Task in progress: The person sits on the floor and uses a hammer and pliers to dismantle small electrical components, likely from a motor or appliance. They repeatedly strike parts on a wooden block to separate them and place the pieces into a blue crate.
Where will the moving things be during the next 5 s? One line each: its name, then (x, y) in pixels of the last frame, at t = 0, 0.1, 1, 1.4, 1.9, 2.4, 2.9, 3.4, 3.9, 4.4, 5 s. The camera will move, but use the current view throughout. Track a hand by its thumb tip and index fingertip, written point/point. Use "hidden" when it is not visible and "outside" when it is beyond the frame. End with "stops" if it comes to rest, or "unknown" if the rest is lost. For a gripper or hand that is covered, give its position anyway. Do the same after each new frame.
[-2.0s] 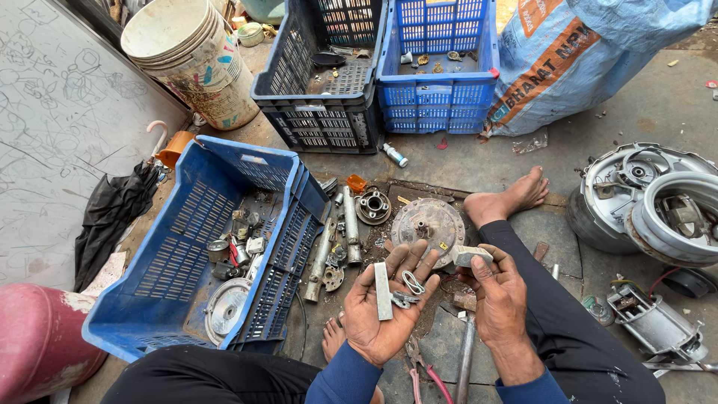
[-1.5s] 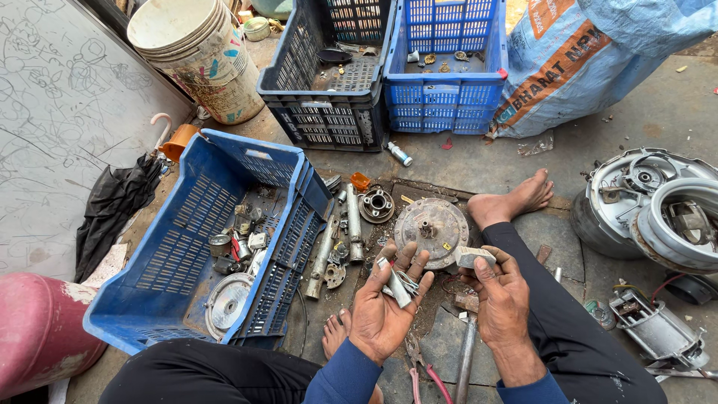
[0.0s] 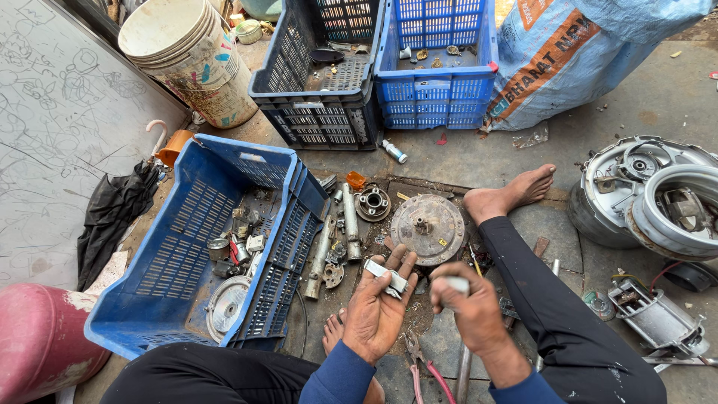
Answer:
small grey transformer block: (454, 286) (438, 301) (437, 315) (440, 310) (444, 304) (457, 296) (463, 285) (458, 277) (460, 280) (473, 281) (470, 289)
flat grey metal bar: (385, 275) (385, 274) hidden hidden hidden hidden (386, 361) (388, 306) (389, 264) (389, 266) (406, 280)
small silver wire coils: (393, 291) (394, 289) (405, 283) (408, 283) (411, 288) (407, 289) (407, 279) (407, 267) (407, 252) (409, 253) (429, 277)
left hand: (387, 274)/(381, 259) (386, 271)/(380, 257) (394, 281)/(398, 277) (396, 281)/(398, 289) (396, 284)/(401, 301) (391, 284)/(396, 305) (417, 378)/(427, 381) (375, 215)/(385, 213) (371, 229)/(411, 210) (372, 234)/(407, 212) (405, 253)/(434, 250)
right hand: (434, 280)/(429, 278) (413, 303)/(415, 293) (429, 284)/(420, 292) (433, 283)/(424, 292) (439, 278)/(425, 285) (454, 268)/(441, 275) (463, 258)/(451, 262) (457, 256)/(447, 257) (458, 253)/(447, 256) (451, 269)/(448, 261) (444, 277)/(442, 268)

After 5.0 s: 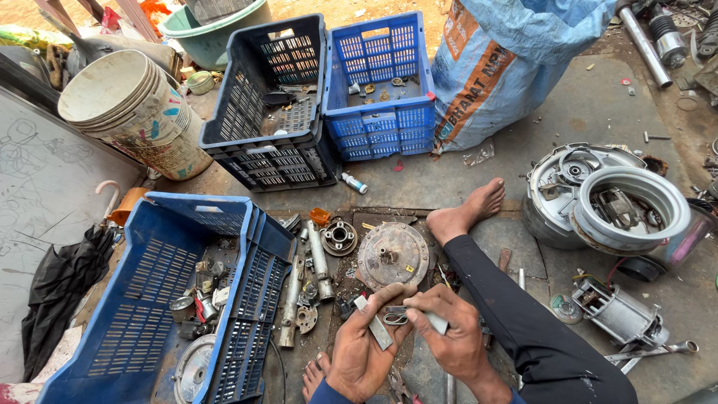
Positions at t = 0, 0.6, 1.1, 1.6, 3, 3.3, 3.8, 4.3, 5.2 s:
small grey transformer block: (435, 322) (445, 312) (459, 302) (467, 294) (469, 300) (458, 305) (494, 289) (482, 282) (411, 296)
flat grey metal bar: (374, 322) (364, 326) (371, 338) (383, 172) (430, 271) (412, 283) (391, 196) (383, 159) (372, 98)
small silver wire coils: (395, 315) (411, 309) (421, 333) hidden (409, 284) hidden hidden hidden hidden
left hand: (369, 294)/(397, 287) (407, 320)/(407, 307) (416, 337)/(419, 328) (398, 162)/(404, 153) (392, 286)/(404, 262) (406, 284)/(412, 264) (392, 200)/(397, 205) (384, 312)/(387, 311) (412, 326)/(399, 269)
right hand: (409, 314)/(406, 304) (422, 297)/(418, 305) (441, 286)/(431, 287) (449, 275)/(441, 277) (446, 290)/(443, 287) (434, 297)/(431, 296) (472, 272)/(467, 267) (463, 268)/(457, 267) (424, 290)/(403, 273)

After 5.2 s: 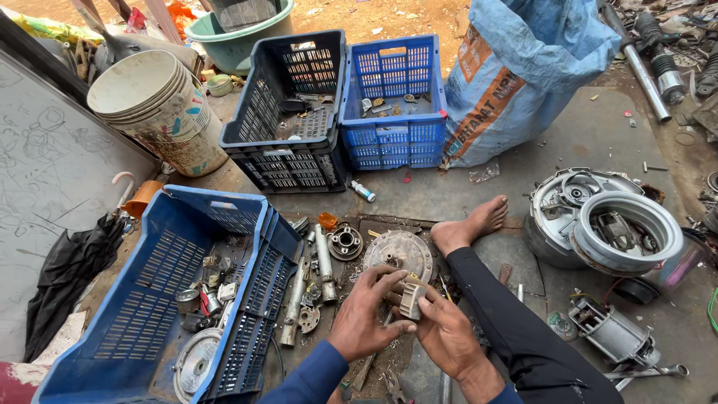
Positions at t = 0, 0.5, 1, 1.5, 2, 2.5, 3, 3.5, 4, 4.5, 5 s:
small grey transformer block: (411, 301) (393, 300) (400, 306) (369, 322) (368, 352) (321, 359) (320, 361) (321, 357) (321, 354) (322, 358) (357, 321)
round metal disc with shaft: (397, 259) (397, 259) (397, 259) (397, 259) (397, 259) (397, 259) (392, 267) (394, 266) (346, 278) (316, 257) (317, 260)
left hand: (409, 329)/(401, 274) (385, 307)/(397, 283) (391, 315)/(392, 289) (372, 335)/(362, 311) (376, 354)/(365, 341) (329, 355)/(314, 352) (323, 356)/(315, 356) (324, 352)/(315, 354) (327, 348)/(317, 351) (325, 353)/(318, 357) (367, 329)/(351, 318)
right hand: (424, 296)/(404, 279) (418, 311)/(406, 291) (418, 318)/(407, 303) (415, 330)/(408, 308) (411, 317)/(412, 297) (397, 281)/(404, 255) (394, 273)/(393, 254) (394, 271)/(393, 252) (344, 275)/(346, 260) (313, 269)/(315, 238) (430, 398)/(421, 362)

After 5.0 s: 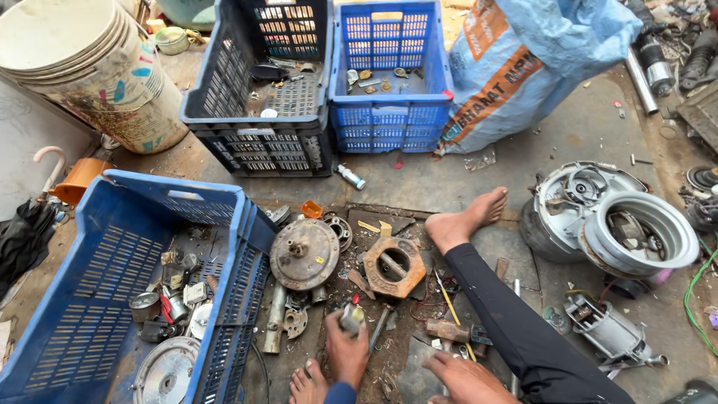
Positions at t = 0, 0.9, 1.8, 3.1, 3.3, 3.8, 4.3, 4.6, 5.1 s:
small grey transformer block: (351, 320) (378, 271) (379, 269) (395, 258) (397, 259) (398, 257) (394, 261) (378, 264) (376, 280)
left hand: (363, 327)/(345, 316) (378, 278)/(372, 268) (375, 268)/(371, 264) (401, 268)/(386, 247) (404, 270)/(389, 247) (408, 266)/(390, 250) (403, 267)/(386, 252) (386, 269)/(373, 250) (383, 289)/(372, 266)
right hand: (439, 403)/(426, 365) (430, 391)/(418, 349) (431, 388)/(422, 346) stops

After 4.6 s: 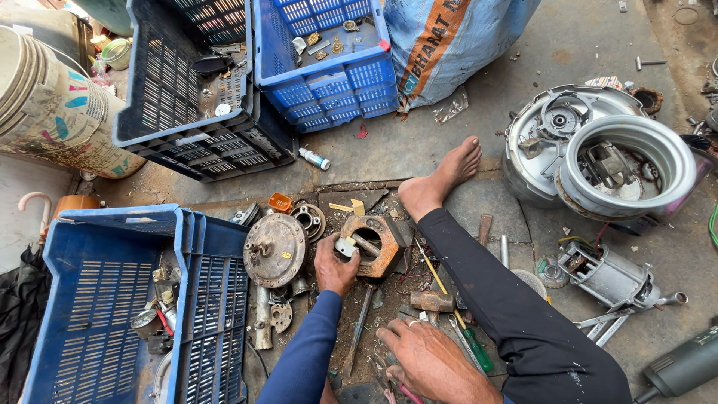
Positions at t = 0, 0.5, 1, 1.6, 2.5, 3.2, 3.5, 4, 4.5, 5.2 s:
small grey transformer block: (346, 248) (347, 264) (346, 268) (347, 267) (344, 272) (352, 261) (358, 246) stops
left hand: (354, 252)/(338, 235) (355, 273)/(340, 252) (354, 282)/(335, 263) (361, 279)/(337, 256) (342, 276)/(352, 262) (366, 272)/(342, 255) (368, 260)/(346, 241) (375, 257)/(350, 234) (357, 292)/(339, 278) (404, 388)/(392, 364)
right hand: (391, 376)/(384, 334) (393, 377)/(384, 336) (394, 378)/(386, 337) (395, 380)/(385, 333) (401, 380)/(393, 334) (400, 383)/(392, 336) (400, 380)/(392, 335) (399, 379)/(392, 335) (408, 365)/(401, 320) (442, 322)/(434, 296)

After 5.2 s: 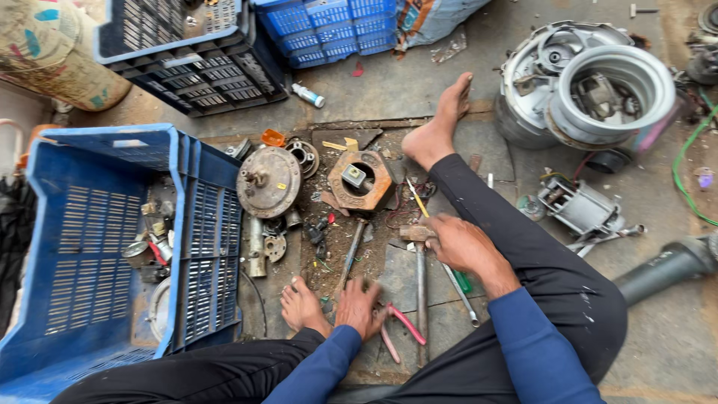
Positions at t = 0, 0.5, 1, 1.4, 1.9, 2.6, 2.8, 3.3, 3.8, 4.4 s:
steel chisel: (349, 260) (349, 260) (347, 255) (347, 252) (323, 253) (328, 229) (325, 229) (331, 232) (325, 235) (304, 227)
left hand: (390, 311)/(379, 291) (383, 302)/(377, 289) (353, 258)/(340, 248) (351, 257)/(343, 246) (319, 246)/(321, 245) (320, 230)/(315, 229) (315, 234)/(311, 233) (327, 236)/(325, 235) (311, 242)/(314, 239) (297, 239)/(292, 236)
right hand: (431, 243)/(424, 222) (440, 234)/(436, 212) (439, 236)/(431, 216) (426, 237)/(424, 216) (399, 240)/(397, 218) (387, 240)/(387, 219) (385, 219)/(382, 203) (364, 216)/(369, 207) (367, 186)/(371, 173) (353, 193)/(358, 182)

